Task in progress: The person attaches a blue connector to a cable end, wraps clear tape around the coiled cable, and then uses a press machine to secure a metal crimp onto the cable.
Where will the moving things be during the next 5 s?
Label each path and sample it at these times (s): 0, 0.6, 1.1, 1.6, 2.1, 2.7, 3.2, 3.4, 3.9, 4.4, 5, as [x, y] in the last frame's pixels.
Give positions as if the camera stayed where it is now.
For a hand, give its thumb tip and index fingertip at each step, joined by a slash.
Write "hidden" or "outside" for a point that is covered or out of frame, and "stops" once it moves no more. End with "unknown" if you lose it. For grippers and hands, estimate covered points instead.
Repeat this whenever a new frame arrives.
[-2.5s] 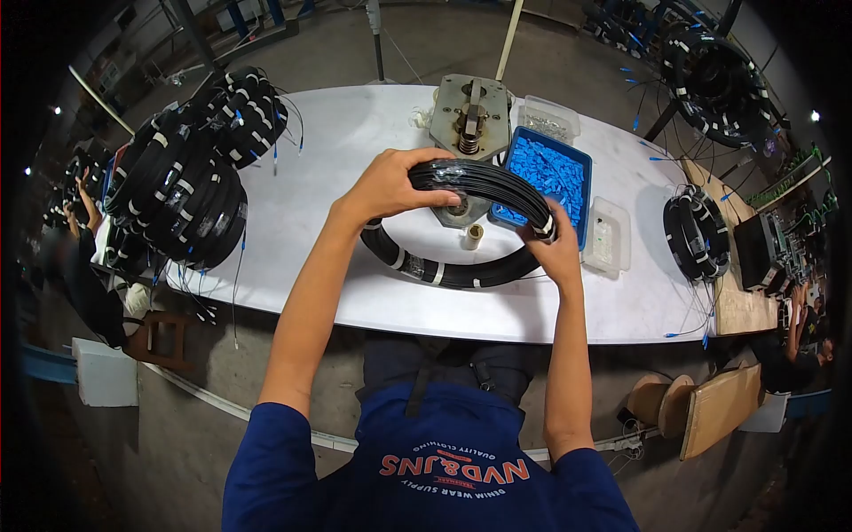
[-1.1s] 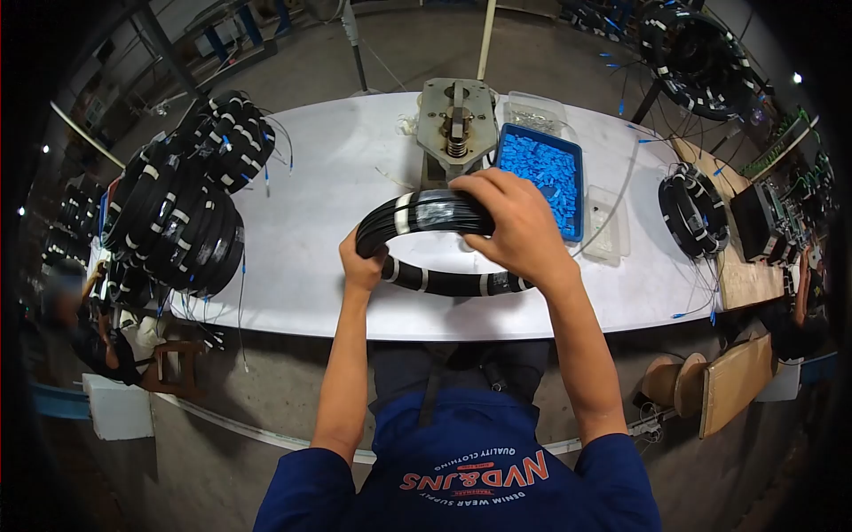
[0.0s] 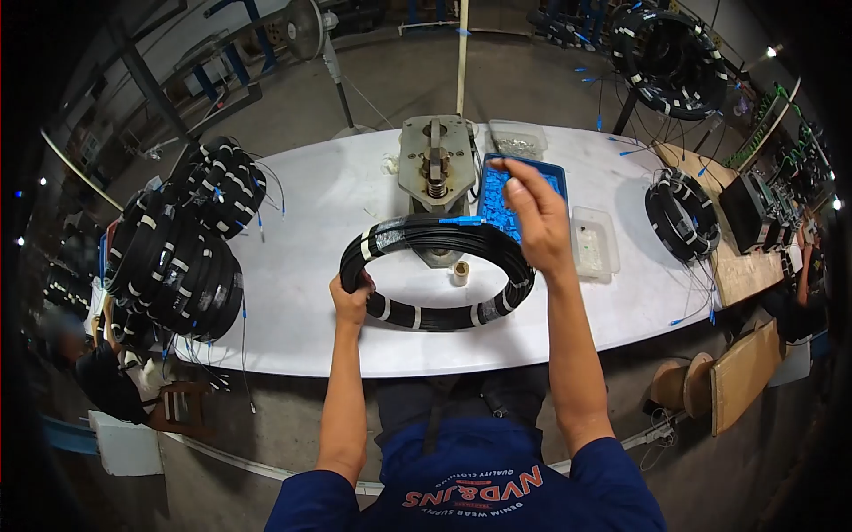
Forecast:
black cable coil with white tape bands: [437, 273] [422, 270] [428, 268] [430, 271] [417, 274] [441, 273] [457, 263] [453, 265] [461, 268] [478, 268] [462, 268]
left hand: [368, 284]/[365, 278] [367, 282]/[366, 280] [378, 283]/[331, 245] [404, 253]/[397, 221] [379, 259]/[366, 222] [382, 291]/[370, 261] [376, 269]/[334, 217] [398, 255]/[306, 179] [436, 254]/[432, 214] [443, 247]/[449, 215] [456, 239]/[463, 210]
right hand: [513, 187]/[496, 168] [428, 232]/[422, 198] [456, 244]/[429, 198] [461, 254]/[484, 168] [466, 274]/[487, 215] [484, 260]/[463, 213] [504, 235]/[491, 196] [492, 238]/[473, 198] [502, 236]/[480, 195] [532, 248]/[530, 211] [513, 245]/[508, 208]

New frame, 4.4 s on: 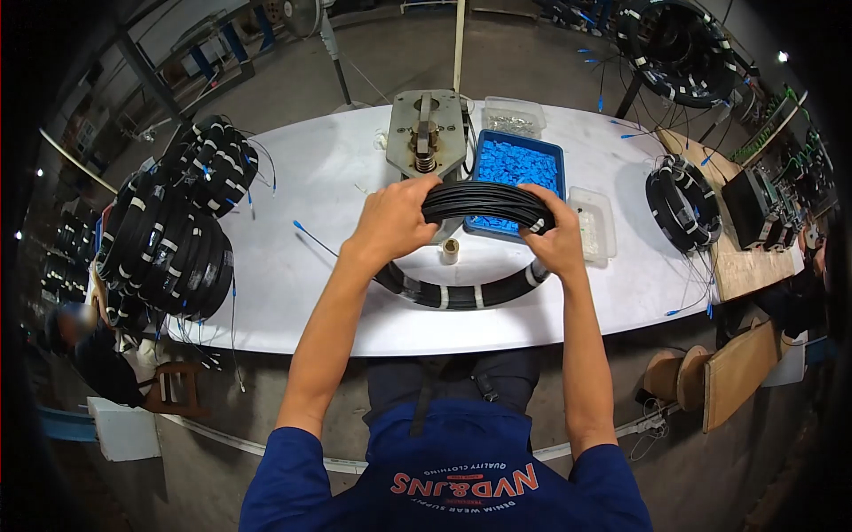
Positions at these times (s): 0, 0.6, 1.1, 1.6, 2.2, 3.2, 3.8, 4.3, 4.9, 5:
black cable coil with white tape bands: [465, 246] [447, 245] [470, 247] [456, 241] [461, 239] [457, 242] [455, 241] [449, 242] [451, 251] [452, 251]
small roll of clear tape: [450, 251] [450, 251] [450, 251] [450, 253] [458, 231] [451, 249] [455, 239] [450, 243] [457, 248] [456, 249]
left hand: [428, 223]/[435, 190] [441, 215]/[449, 185] [465, 212]/[476, 190] [430, 207]/[439, 182] [460, 212]/[455, 187] [435, 219]/[439, 191] [456, 198]/[449, 171] [453, 196]/[451, 198] [456, 223]/[454, 194] [460, 231]/[454, 202]
right hand: [523, 226]/[521, 188] [502, 223]/[497, 183] [522, 234]/[550, 196] [437, 259]/[456, 234] [468, 234]/[464, 214] [462, 252]/[462, 223] [459, 227]/[465, 217] [455, 233]/[463, 213] [462, 236]/[470, 217] [462, 239]/[470, 218]

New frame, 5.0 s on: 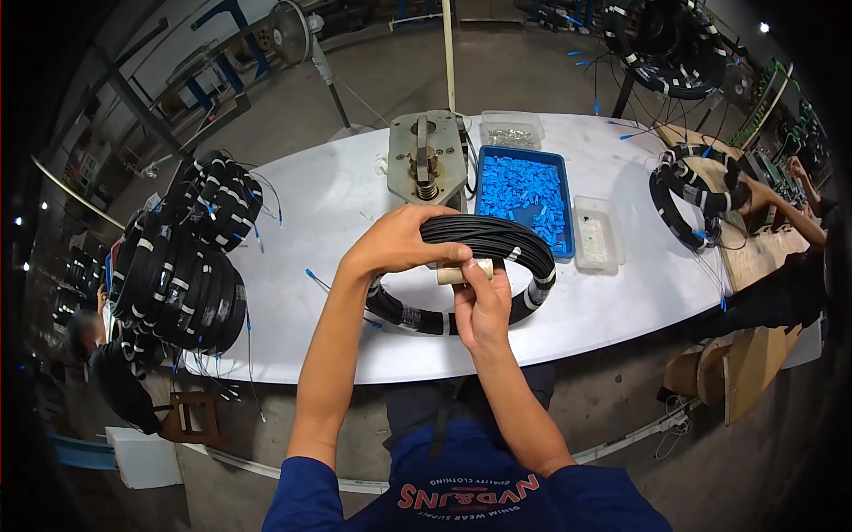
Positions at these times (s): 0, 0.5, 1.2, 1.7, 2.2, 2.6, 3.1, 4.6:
small roll of clear tape: [463, 271] [456, 270] [448, 281] [460, 203] [472, 194] [473, 191] [471, 192] [464, 225]
left hand: [466, 255]/[458, 224] [455, 246]/[453, 223] [450, 246]/[444, 227] [463, 258]/[455, 227] [461, 240]/[452, 237] [476, 276]/[437, 196] [452, 256]/[452, 210] [442, 276]/[451, 218]
right hand: [468, 262]/[475, 239] [460, 267]/[471, 234] [451, 294]/[460, 264] [458, 228]/[483, 187] [472, 205]/[494, 182] [469, 198]/[492, 189] [460, 195]/[482, 214] [492, 218]/[456, 208]

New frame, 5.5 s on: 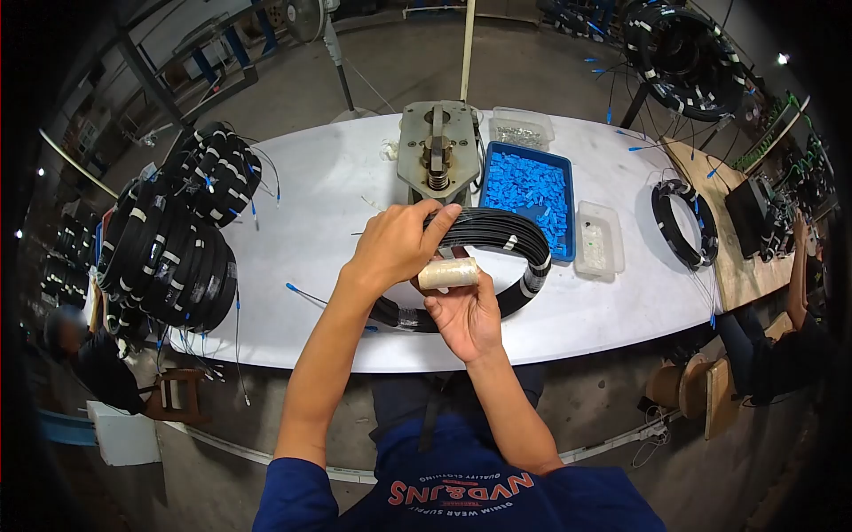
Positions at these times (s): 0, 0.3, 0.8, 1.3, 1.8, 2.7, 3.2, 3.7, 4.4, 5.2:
black cable coil with white tape bands: [458, 269] [464, 270] [466, 270] [468, 274] [461, 279] [478, 281] stops
small roll of clear tape: [446, 274] [470, 269] [491, 263] [489, 250] [490, 253] [501, 183] [490, 203] [488, 219] [487, 211] [492, 190]
left hand: [454, 209]/[437, 222] [465, 207]/[449, 226] [479, 268]/[476, 209] [482, 270]/[491, 218] [481, 274]/[485, 221] [497, 262]/[464, 245] [490, 266]/[465, 230] [482, 285]/[481, 220] [470, 271]/[474, 221] [463, 268]/[470, 228]
right hand: [481, 266]/[457, 249] [503, 257]/[469, 251] [520, 254]/[486, 242] [512, 263]/[480, 246] [485, 282]/[503, 230] [490, 204]/[499, 178] [482, 214]/[492, 203] [480, 230]/[487, 227] [481, 217]/[485, 214] [483, 199]/[493, 190]

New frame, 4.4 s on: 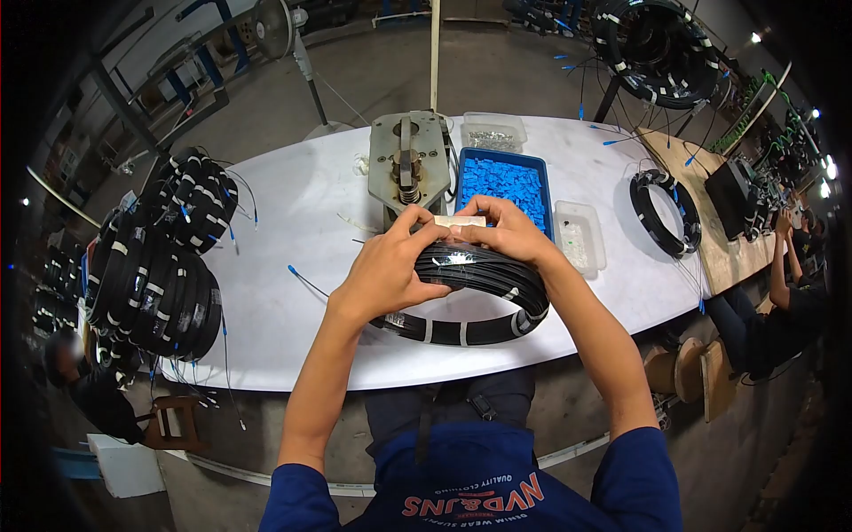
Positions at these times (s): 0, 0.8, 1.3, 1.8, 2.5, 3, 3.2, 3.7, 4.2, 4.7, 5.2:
black cable coil with white tape bands: [458, 293] [458, 292] [457, 293] [451, 294] [455, 298] [455, 299] [452, 301] [442, 292] [432, 287] [430, 283] [443, 304]
small roll of clear tape: [459, 223] [463, 202] [460, 206] [452, 196] [463, 185] [478, 176] [477, 186] [508, 219] [511, 280] hidden hidden
left hand: [445, 286]/[446, 235] [438, 283]/[442, 243] [438, 284]/[441, 244] [435, 285]/[438, 226] [442, 296]/[451, 249] [453, 294]/[466, 238] [457, 299]/[467, 242] [443, 288]/[445, 233] [418, 273]/[423, 199] [382, 257]/[391, 205] [380, 312]/[368, 300]
right hand: [453, 230]/[458, 225] [454, 212]/[464, 201] [452, 218]/[462, 202] [444, 203]/[457, 193] [453, 191]/[470, 185] [465, 180]/[480, 176] [470, 189]/[473, 180] [505, 213]/[513, 211] [509, 291]/[506, 268] [494, 258]/[505, 236] [507, 303]/[514, 291]

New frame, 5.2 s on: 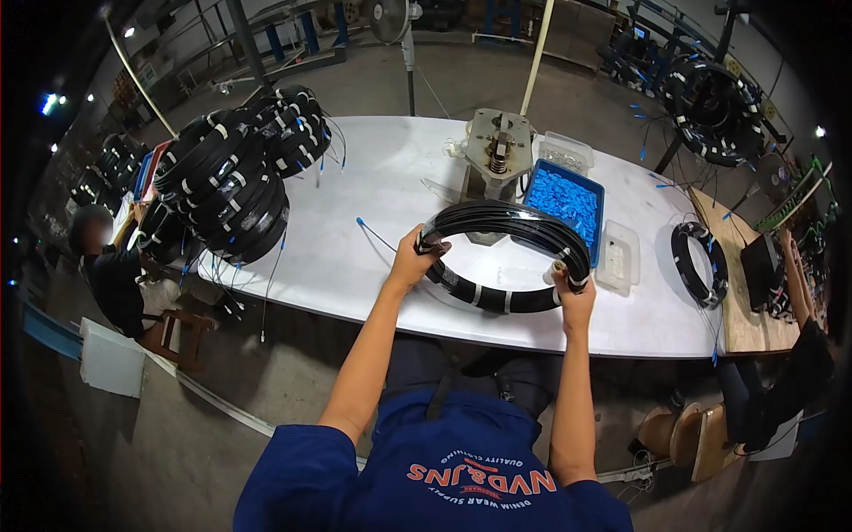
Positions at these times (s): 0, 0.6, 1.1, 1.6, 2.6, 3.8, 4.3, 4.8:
black cable coil with white tape bands: [503, 258] [495, 265] [501, 288] [574, 257] [692, 277] [708, 261] stops
left hand: [451, 248]/[442, 237] [434, 259]/[434, 241] [433, 298]/[424, 279] [499, 297]/[495, 294] [680, 263]/[676, 266] [695, 239]/[686, 229] [694, 246]/[689, 238] [484, 340]/[486, 346]
right hand: [554, 275]/[562, 268] [534, 293]/[544, 283] [552, 316]/[569, 304] [584, 359]/[603, 337] [702, 312]/[702, 316] [717, 286]/[724, 301] [695, 293]/[703, 295] [547, 307]/[557, 295]

